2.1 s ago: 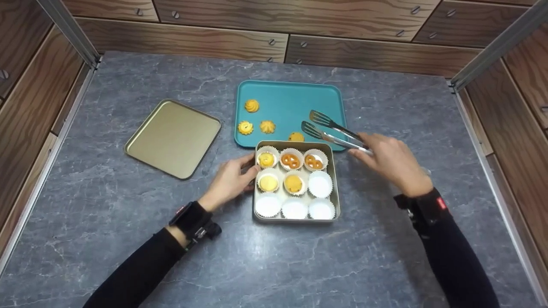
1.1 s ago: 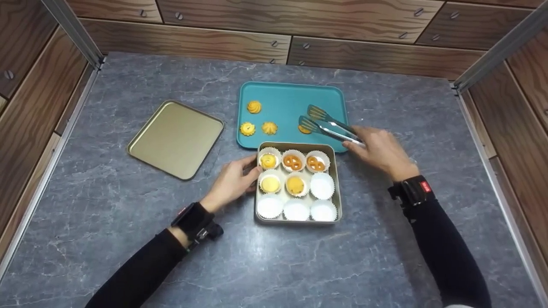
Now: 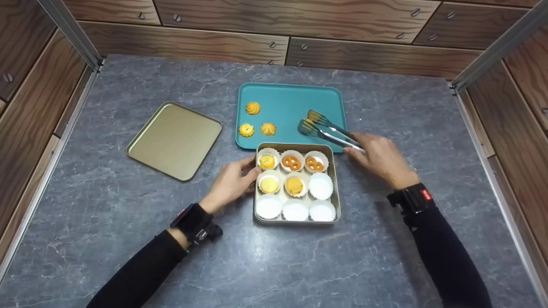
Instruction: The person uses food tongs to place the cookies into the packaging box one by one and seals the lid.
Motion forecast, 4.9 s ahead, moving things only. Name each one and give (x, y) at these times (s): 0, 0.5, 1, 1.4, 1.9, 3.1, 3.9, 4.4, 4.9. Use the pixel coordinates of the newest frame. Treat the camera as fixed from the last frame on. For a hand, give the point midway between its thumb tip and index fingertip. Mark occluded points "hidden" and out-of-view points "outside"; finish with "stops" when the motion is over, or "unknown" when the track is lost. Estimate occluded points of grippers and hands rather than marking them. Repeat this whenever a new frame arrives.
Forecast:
metal food tongs: (346, 139) (355, 145) (363, 158) (370, 168) (374, 179) (370, 189) (345, 147) (320, 129) (313, 130)
round chocolate chip cookie: (311, 123) (313, 127) (318, 139) (320, 147) (320, 164) (318, 188) stops
right hand: (353, 146) (362, 153) (372, 166) (377, 174) (381, 186) (374, 193) (351, 155) (327, 138) (318, 139)

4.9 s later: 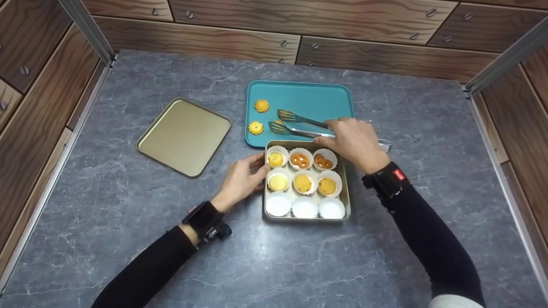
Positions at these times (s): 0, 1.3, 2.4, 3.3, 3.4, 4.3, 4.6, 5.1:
metal food tongs: (322, 130) (324, 130) (340, 131) (350, 134) (352, 136) (353, 172) (348, 184) (339, 196)
orange star-shaped cookie: (277, 127) (278, 128) (294, 123) (299, 123) (299, 125) (293, 165) (285, 182) (278, 200)
right hand: (327, 140) (329, 138) (344, 138) (358, 142) (358, 144) (358, 179) (353, 191) (344, 202)

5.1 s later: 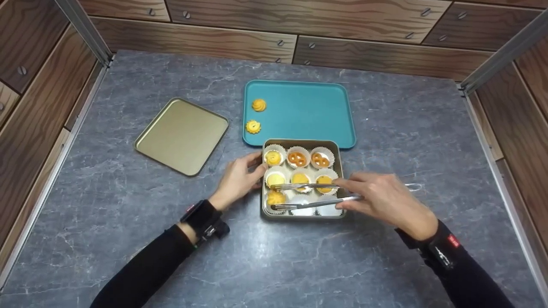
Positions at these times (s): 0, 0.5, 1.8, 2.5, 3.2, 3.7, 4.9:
metal food tongs: (336, 193) (334, 194) (305, 131) (299, 126) (296, 127) (295, 126) (333, 136)
yellow rosette cookie: (253, 127) (253, 127) (253, 127) (253, 127) (253, 126) (254, 128) (280, 128)
right hand: (341, 199) (338, 200) (310, 139) (305, 135) (301, 136) (303, 136) (339, 146)

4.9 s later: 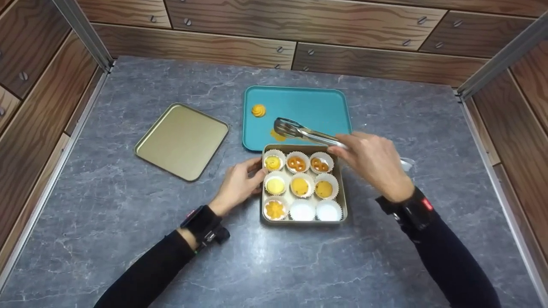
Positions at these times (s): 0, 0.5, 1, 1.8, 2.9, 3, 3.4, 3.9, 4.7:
metal food tongs: (332, 142) (352, 170) (360, 190) (357, 199) (356, 175) (354, 163) (333, 132) (318, 124) (300, 118)
yellow rosette cookie: (279, 133) (293, 167) (302, 196) (302, 204) (300, 213) stops
right hand: (338, 151) (357, 178) (367, 198) (361, 203) (362, 180) (359, 170) (342, 141) (328, 132) (310, 131)

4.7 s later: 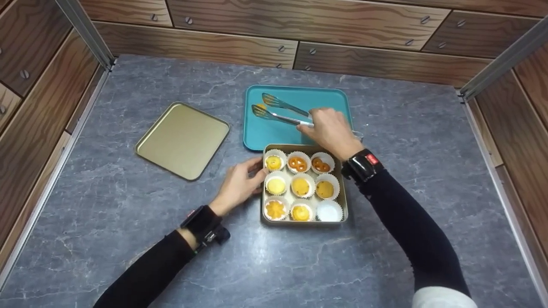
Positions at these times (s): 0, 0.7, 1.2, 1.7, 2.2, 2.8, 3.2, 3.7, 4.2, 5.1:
metal food tongs: (301, 118) (296, 117) (301, 119) (316, 122) (334, 136) (361, 157) (375, 171) (392, 184) (400, 199) (392, 205)
orange swirl cookie: (260, 110) (261, 108) (265, 111) (275, 112) (288, 121) (307, 139) (317, 153) (330, 171) (334, 195) (329, 209)
right hand: (311, 131) (306, 131) (309, 133) (325, 138) (343, 152) (367, 167) (380, 179) (397, 195) (406, 207) (397, 212)

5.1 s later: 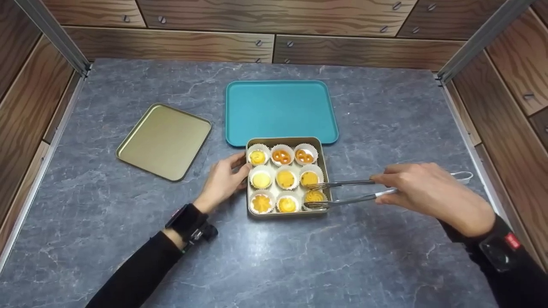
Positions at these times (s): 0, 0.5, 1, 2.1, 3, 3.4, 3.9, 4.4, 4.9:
metal food tongs: (373, 189) (366, 188) (372, 178) (385, 140) (384, 148) stops
left hand: (258, 163) (257, 163) (258, 163) (258, 162) (259, 163) (256, 158) (202, 134) (150, 135) (144, 138)
right hand: (379, 196) (373, 195) (380, 186) (396, 157) (391, 163) (391, 164) (395, 150) (385, 147) (376, 154)

